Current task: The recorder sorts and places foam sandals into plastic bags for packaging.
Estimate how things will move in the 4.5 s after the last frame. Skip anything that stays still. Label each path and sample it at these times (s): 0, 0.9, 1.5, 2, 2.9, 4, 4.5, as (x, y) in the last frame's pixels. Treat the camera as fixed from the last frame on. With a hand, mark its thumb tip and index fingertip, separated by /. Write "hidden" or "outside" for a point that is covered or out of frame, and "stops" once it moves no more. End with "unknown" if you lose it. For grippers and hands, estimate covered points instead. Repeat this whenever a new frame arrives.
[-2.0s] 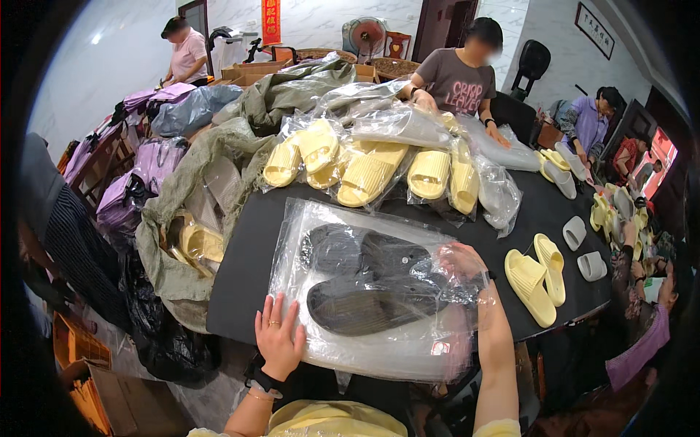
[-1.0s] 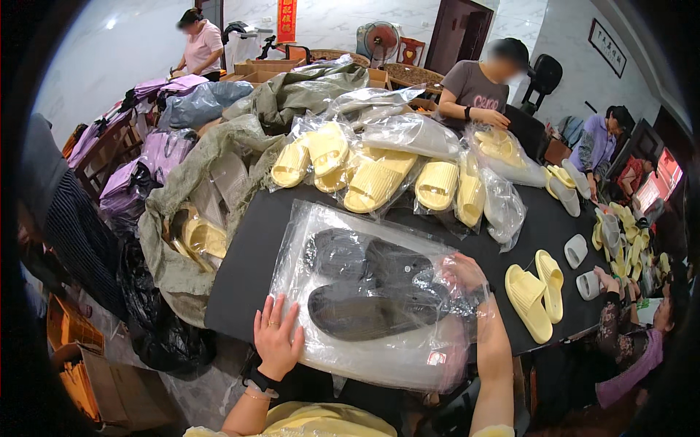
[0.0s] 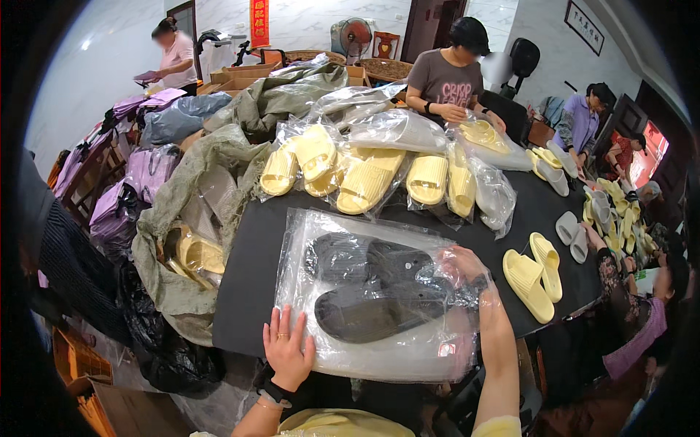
left hand: (310, 339)/(303, 317) (308, 335)/(303, 313) (314, 336)/(302, 313) (310, 335)/(292, 312) (297, 337)/(275, 313) (306, 336)/(281, 312) (335, 339)/(308, 307)
right hand: (445, 255)/(441, 255) (445, 260)/(441, 253) (456, 231)/(453, 232) (457, 284)/(457, 288) (461, 336)/(458, 322) (455, 303)/(456, 285) (442, 325)/(426, 324)

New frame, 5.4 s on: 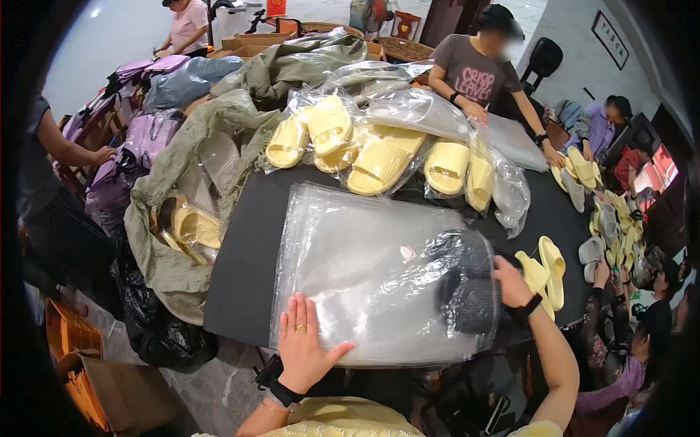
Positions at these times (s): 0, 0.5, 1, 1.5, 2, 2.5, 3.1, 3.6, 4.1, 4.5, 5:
pair of black foam sandals: (468, 282) (467, 262) (405, 244) (444, 289) (515, 278) (514, 297) stops
clear plastic bag: (385, 277) (368, 273) stops
left hand: (350, 346)/(309, 303) (351, 347)/(322, 308) (363, 349)/(328, 308) (357, 349)/(323, 306) (356, 346)/(320, 306) (367, 345)/(334, 303) (157, 235)/(161, 234) unknown
right hand: (493, 282)/(487, 277) (492, 288)/(493, 274) (411, 247)/(406, 241) (450, 296)/(446, 289) (524, 275)/(527, 266) (392, 278)/(377, 269) (385, 252)/(372, 255) (389, 253)/(375, 256) (378, 249)/(364, 253) stops

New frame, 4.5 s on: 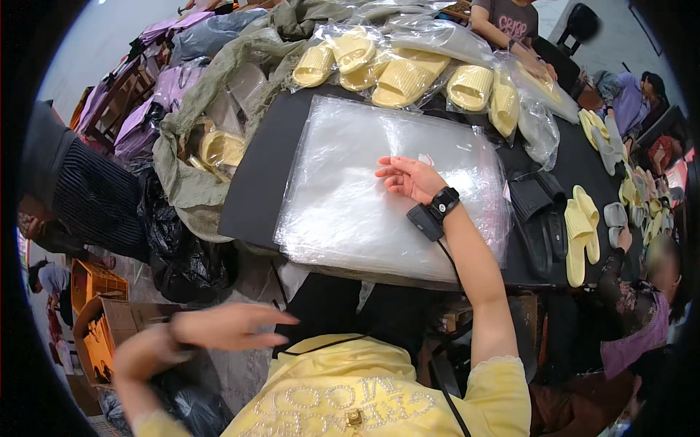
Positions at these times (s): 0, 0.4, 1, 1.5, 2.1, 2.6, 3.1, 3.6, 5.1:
pair of yellow foam sandals: (221, 151) (221, 151) (221, 151) (221, 151) (221, 151) (219, 149) (163, 87) (358, 163) (368, 160)
clear plastic bag: (221, 149) (221, 149) (221, 149) (221, 149) (221, 149) (221, 150) (179, 93) (373, 173) (386, 170)
left hand: (272, 341)/(286, 314) (419, 321)/(425, 299) (309, 331)/(334, 327) (201, 249)/(212, 240) (229, 151)/(230, 153) (213, 160)/(216, 167) (139, 60)/(145, 66) (350, 174)/(365, 167) (331, 239)/(298, 195)
right hand: (393, 159)/(381, 163) (390, 160)/(377, 164) (388, 161)/(374, 165) (389, 158)/(377, 163) (406, 165)/(393, 169) (402, 167)/(388, 172) (394, 161)/(382, 165) (421, 150)/(418, 135) (396, 190)/(401, 174)

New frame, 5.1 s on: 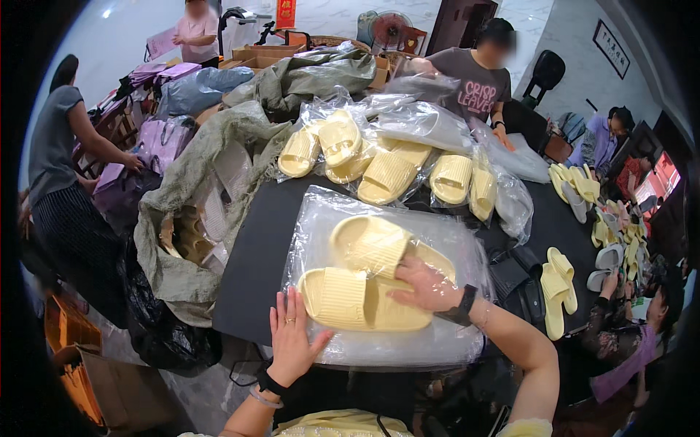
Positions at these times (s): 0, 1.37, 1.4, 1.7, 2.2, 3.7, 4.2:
pair of yellow foam sandals: (372, 275) (359, 337) (362, 330) (433, 272) (436, 264) (356, 286) (440, 248)
left hand: (331, 335)/(298, 294) (350, 346)/(337, 311) (350, 345)/(336, 311) (358, 347)/(320, 302) (300, 256)/(290, 224) (332, 324)/(319, 295) (345, 319)/(326, 287)
right hand: (392, 290)/(396, 274) (372, 341)/(379, 336) (372, 338)/(378, 334) (442, 267)/(447, 268) (449, 263)/(455, 265) (371, 284)/(382, 286) (452, 248)/(463, 250)

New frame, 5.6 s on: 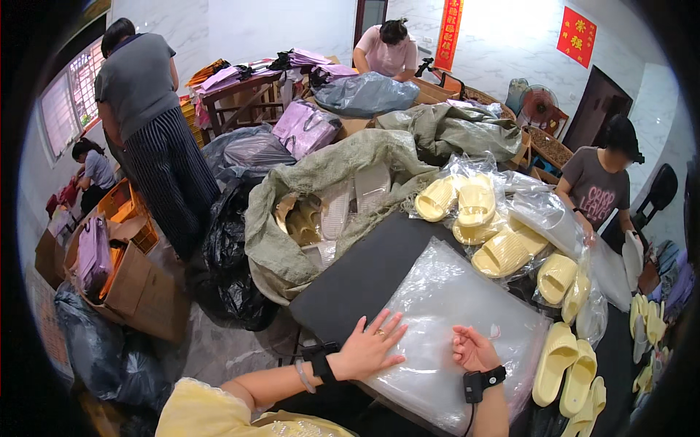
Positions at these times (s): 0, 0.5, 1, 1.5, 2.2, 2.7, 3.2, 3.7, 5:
pair of yellow foam sandals: (457, 199) (457, 199) (453, 191) (453, 189) (452, 174) (477, 252) (450, 327) (457, 330) (457, 330)
clear plastic bag: (457, 193) (457, 193) (454, 185) (455, 183) (455, 168) (487, 254) (462, 340) (471, 340) (463, 335)
left hand: (401, 358)/(403, 325) (424, 200)/(421, 211) (419, 188)/(421, 199) (412, 190)/(411, 194) (421, 166)/(428, 167) (387, 168)/(403, 168) (436, 269)/(430, 260) (373, 366)/(384, 330) (392, 374)/(387, 333)
right hand: (471, 329)/(455, 329) (460, 329)/(442, 328) (454, 331)/(436, 329) (455, 332)/(437, 330) (452, 331)/(434, 329) (497, 313)/(471, 305) (531, 360)/(510, 355) (539, 352)/(534, 356) (538, 346)/(529, 363)

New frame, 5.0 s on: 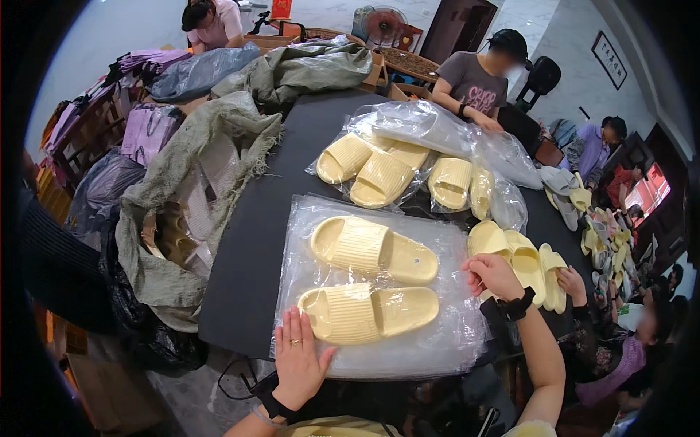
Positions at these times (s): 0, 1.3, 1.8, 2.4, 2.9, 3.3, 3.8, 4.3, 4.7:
pair of yellow foam sandals: (370, 281) (362, 282) (508, 281) (328, 337) (350, 264) (370, 316) (483, 290) (517, 286) (517, 286)
left hand: (333, 351)/(303, 315) (334, 351)/(303, 315) (340, 352)/(303, 316) (351, 357)/(336, 327) (361, 358)/(330, 316) (350, 352)/(332, 317) (351, 356)/(320, 312) (349, 358)/(315, 315) (352, 354)/(322, 314)
right hand: (467, 259)/(465, 279) (371, 296)/(372, 277) (511, 282)/(516, 282) (361, 337)/(364, 328) (371, 260)/(374, 260) (380, 317)/(386, 318) (493, 288)/(494, 288) (469, 302)/(454, 293) (394, 274)/(375, 277)

